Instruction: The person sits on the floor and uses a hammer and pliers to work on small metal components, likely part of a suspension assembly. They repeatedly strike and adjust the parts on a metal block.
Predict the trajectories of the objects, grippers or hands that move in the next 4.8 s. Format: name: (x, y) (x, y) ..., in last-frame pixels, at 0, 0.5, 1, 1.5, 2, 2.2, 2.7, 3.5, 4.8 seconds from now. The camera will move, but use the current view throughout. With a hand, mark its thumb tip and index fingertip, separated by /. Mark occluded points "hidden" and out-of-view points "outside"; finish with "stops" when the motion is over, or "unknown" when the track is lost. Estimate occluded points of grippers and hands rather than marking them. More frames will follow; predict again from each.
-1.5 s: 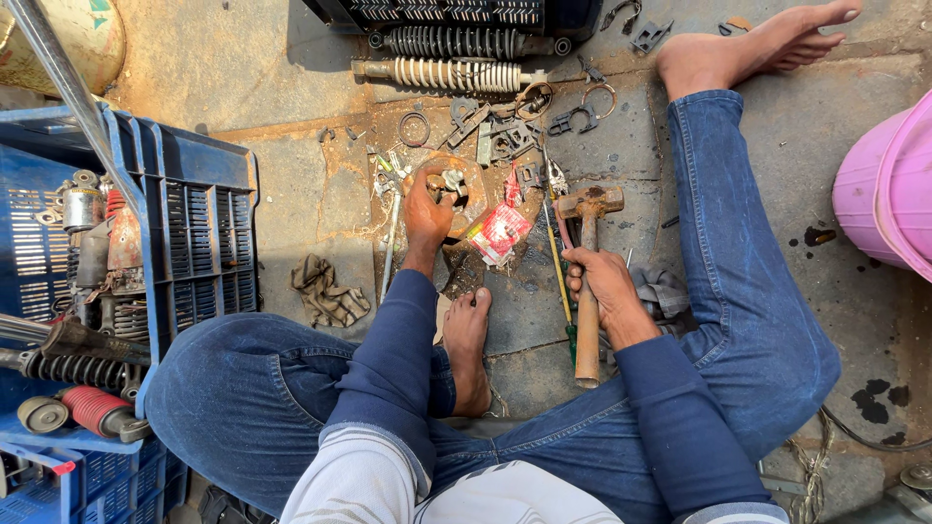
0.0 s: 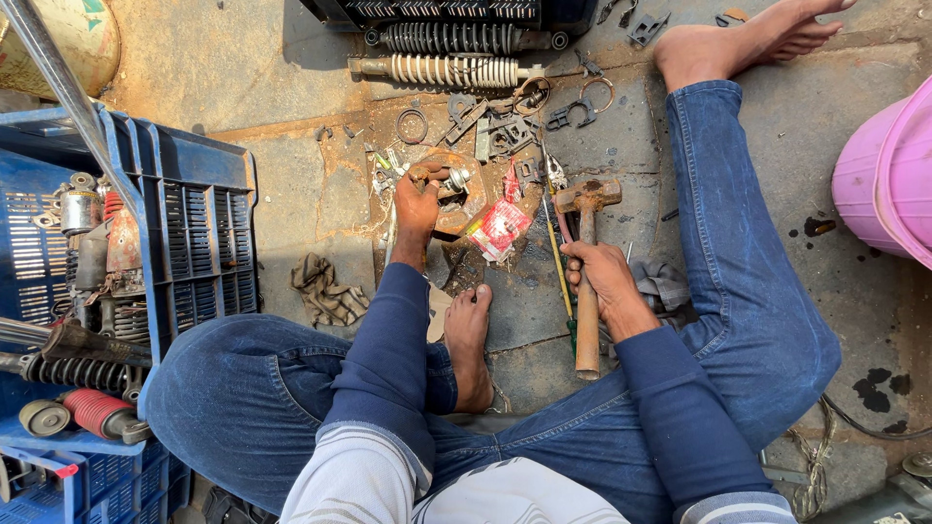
wooden-handled hammer: (587, 240) (585, 238) (583, 237) (586, 237) (582, 240) (583, 243) (569, 221) (493, 180) (542, 179)
metal punch rod: (431, 173) (429, 175) (390, 125) (406, 131) (409, 134) (417, 130) (449, 136) (461, 143) (435, 142)
left hand: (439, 176)/(442, 157) (442, 177)/(443, 158) (411, 103)/(413, 114) (442, 95)/(434, 124) (437, 96)/(434, 114) (442, 96)/(436, 100) (487, 113)/(470, 134) (463, 133)/(466, 129) (447, 123)/(444, 137)
right hand: (565, 245)/(574, 253) (563, 246)/(569, 252) (562, 245)/(568, 251) (563, 245)/(569, 251) (560, 245)/(565, 252) (561, 248)/(566, 255) (544, 258)/(558, 254) (478, 229)/(506, 222) (552, 221)/(548, 234)

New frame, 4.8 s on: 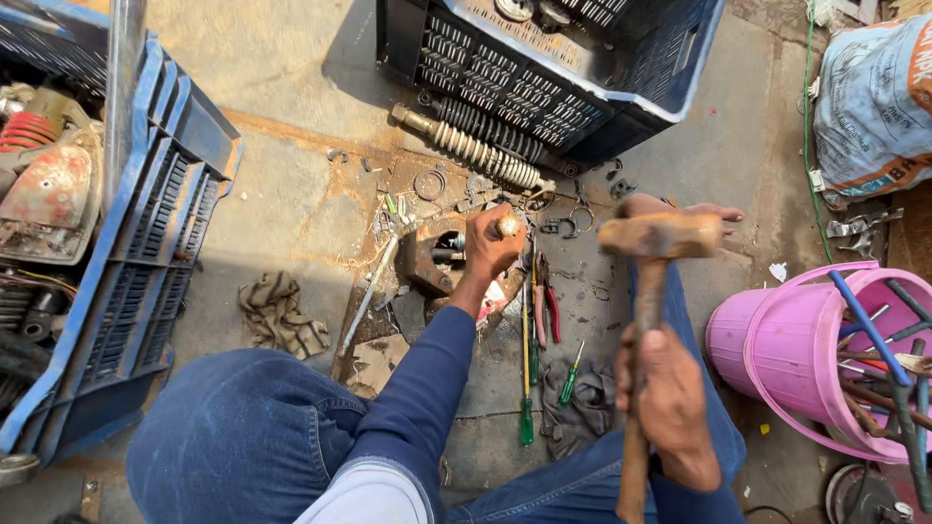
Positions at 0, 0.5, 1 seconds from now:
wooden-handled hammer: (650, 303) (581, 294) (559, 272)
right hand: (663, 338)/(634, 342) (584, 315)/(580, 326) (596, 306)/(596, 305)

